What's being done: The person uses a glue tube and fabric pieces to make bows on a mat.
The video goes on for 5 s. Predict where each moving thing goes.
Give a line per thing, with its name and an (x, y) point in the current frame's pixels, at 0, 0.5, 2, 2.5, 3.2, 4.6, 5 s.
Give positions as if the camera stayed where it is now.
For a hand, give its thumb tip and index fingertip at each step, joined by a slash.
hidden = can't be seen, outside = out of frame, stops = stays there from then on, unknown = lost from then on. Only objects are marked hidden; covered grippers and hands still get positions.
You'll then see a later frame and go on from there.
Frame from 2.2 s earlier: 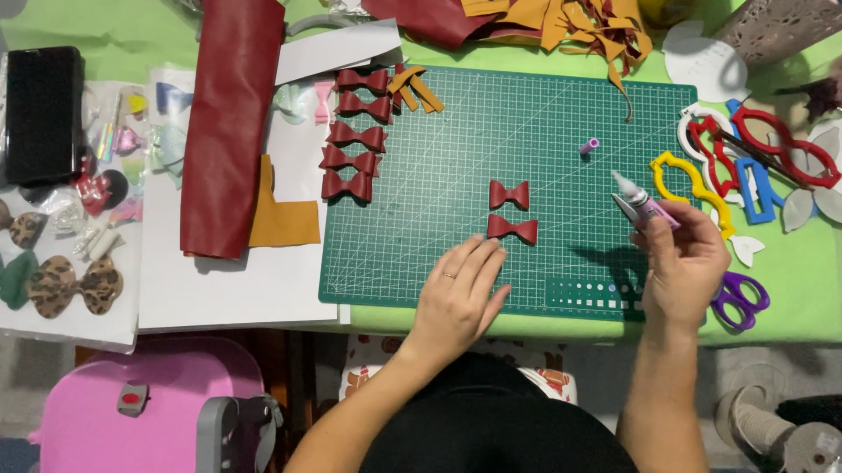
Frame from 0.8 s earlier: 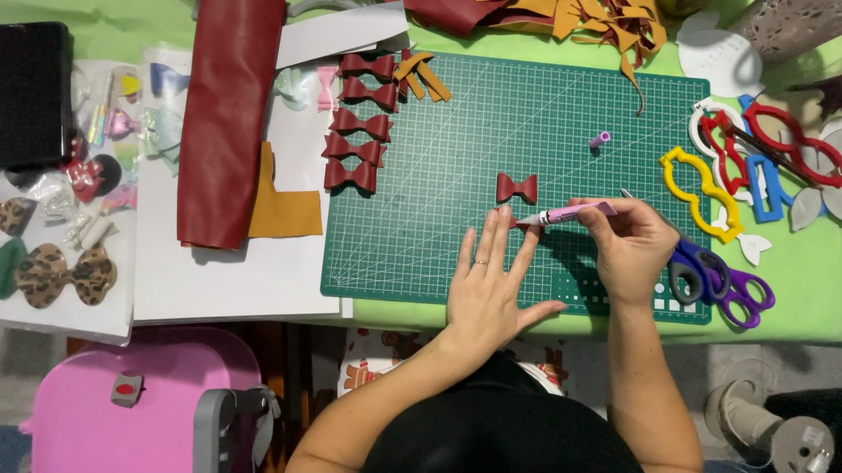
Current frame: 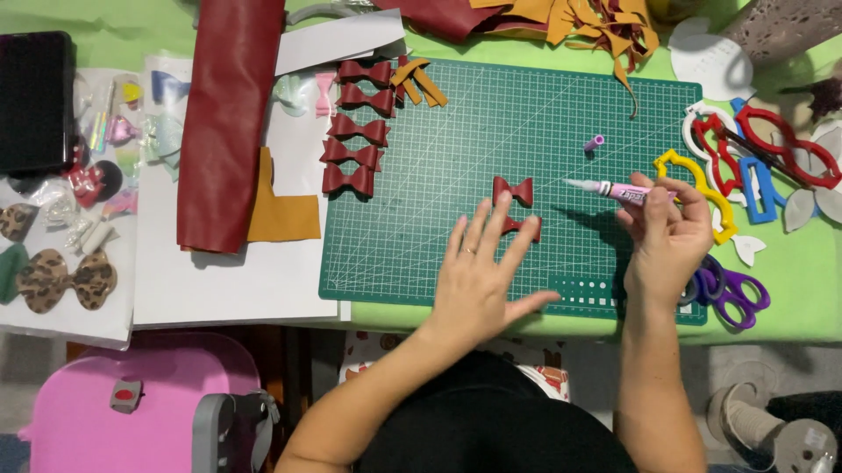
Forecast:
pink glue tube: (624, 192) (616, 194) hidden (610, 176) (618, 196) (728, 310) (712, 295)
dark red leather bow: (514, 191) (513, 188) (547, 183) (562, 208) (568, 246) (560, 244) (561, 248)
left hand: (555, 289)/(531, 212) (499, 200)/(514, 150) (538, 179)/(530, 157) (549, 214)/(559, 202) (551, 247)/(559, 239) stops
right hand: (656, 190)/(660, 186) (626, 200)/(627, 192) (558, 184)/(572, 142) (570, 211)/(595, 186) (614, 229)/(642, 202) (803, 337)/(792, 318) (742, 300)/(761, 297)

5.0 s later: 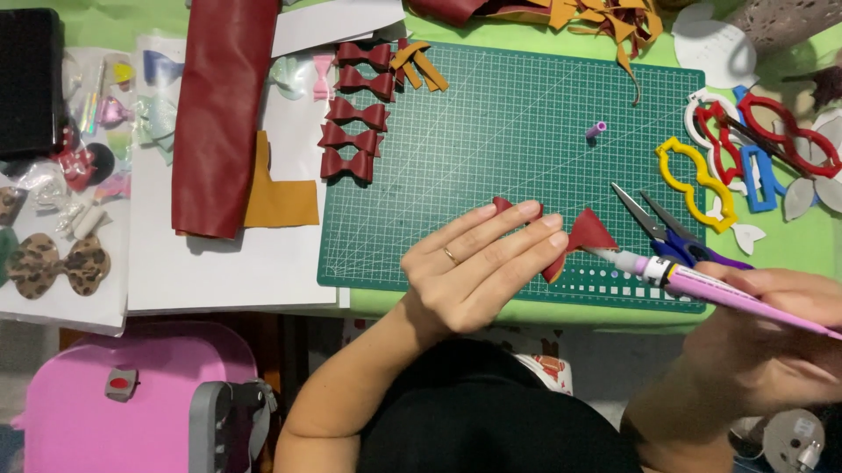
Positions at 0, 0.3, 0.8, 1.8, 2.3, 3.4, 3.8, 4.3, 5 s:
pink glue tube: (717, 290) (710, 282) (706, 272) (637, 196) stops
dark red leather bow: (570, 242) (570, 245) (570, 240) (543, 205) (530, 208) (522, 205) (521, 207) (519, 204) (525, 213)
left hand: (558, 244)/(565, 236) (559, 248)/(564, 240) (557, 246)/(564, 236) (539, 218)/(536, 206) (520, 202)/(507, 204) (506, 202)/(492, 214) (506, 206)/(504, 185) (523, 250)/(521, 211) (525, 257)/(524, 209)
right hand: (748, 295)/(766, 292) (759, 300)/(764, 284) (760, 283)/(757, 269) (549, 217)/(563, 180) (541, 205)/(550, 185) (529, 213)/(547, 186) (531, 215)/(546, 195) (527, 215)/(540, 204) (564, 220)/(581, 218)

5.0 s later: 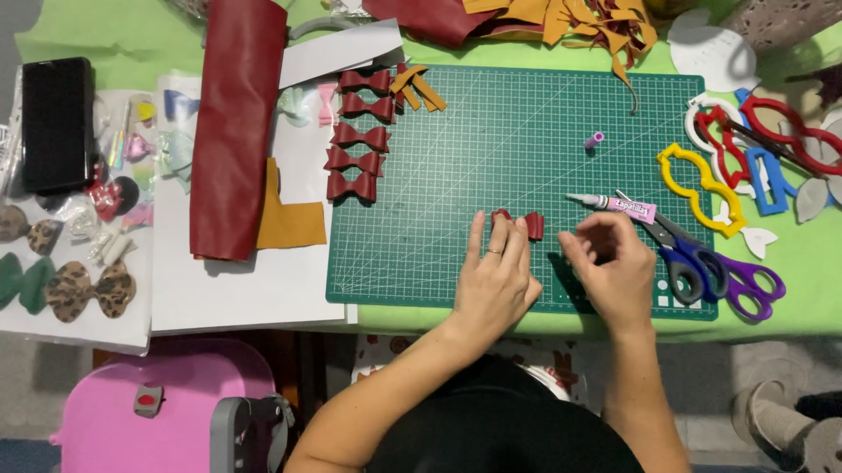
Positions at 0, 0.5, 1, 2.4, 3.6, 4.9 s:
pink glue tube: (622, 206) (622, 206) (622, 206) hidden (517, 152) (574, 235)
small purple glue cap: (593, 141) (593, 141) (593, 141) (600, 146) (474, 160) (537, 256)
left hand: (525, 270)/(522, 223) (525, 275)/(523, 228) (525, 275)/(522, 229) (531, 275)/(526, 223) (538, 264)/(524, 225) (546, 260)/(525, 225)
right hand: (563, 233)/(580, 230) (553, 257)/(566, 272) (579, 242)/(589, 239) (622, 131)/(619, 130) (501, 165)/(499, 142) (565, 240)/(550, 231)

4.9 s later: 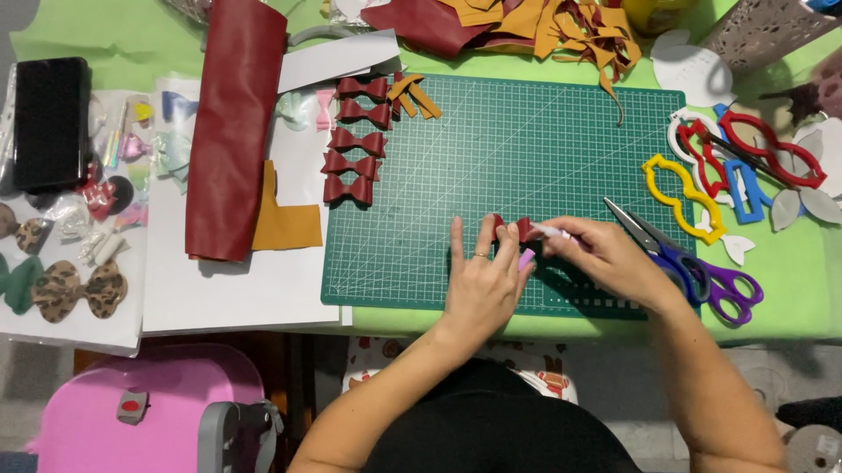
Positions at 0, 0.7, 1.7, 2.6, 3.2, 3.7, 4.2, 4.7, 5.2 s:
pink glue tube: (559, 235) (563, 240) (557, 232) (554, 233) (555, 233) (586, 187) (627, 127) (628, 134) (628, 134)
small purple glue cap: (525, 259) (526, 257) (526, 259) (526, 258) (527, 260) (550, 203) (595, 116) stops
left hand: (533, 262)/(513, 229) (535, 262)/(516, 225) (530, 264)/(513, 230) (530, 263)/(513, 230) (530, 265)/(512, 232) (537, 271)/(515, 228) (527, 269)/(515, 229) (528, 275)/(509, 235) (519, 273)/(505, 233)
right hand: (552, 243)/(537, 235) (568, 240)/(559, 233) (545, 259)/(540, 236) (546, 259)/(536, 230) (547, 255)/(545, 232) (581, 199)/(570, 192) (614, 134)/(625, 106) (565, 249)/(557, 269) (557, 251)/(552, 268)

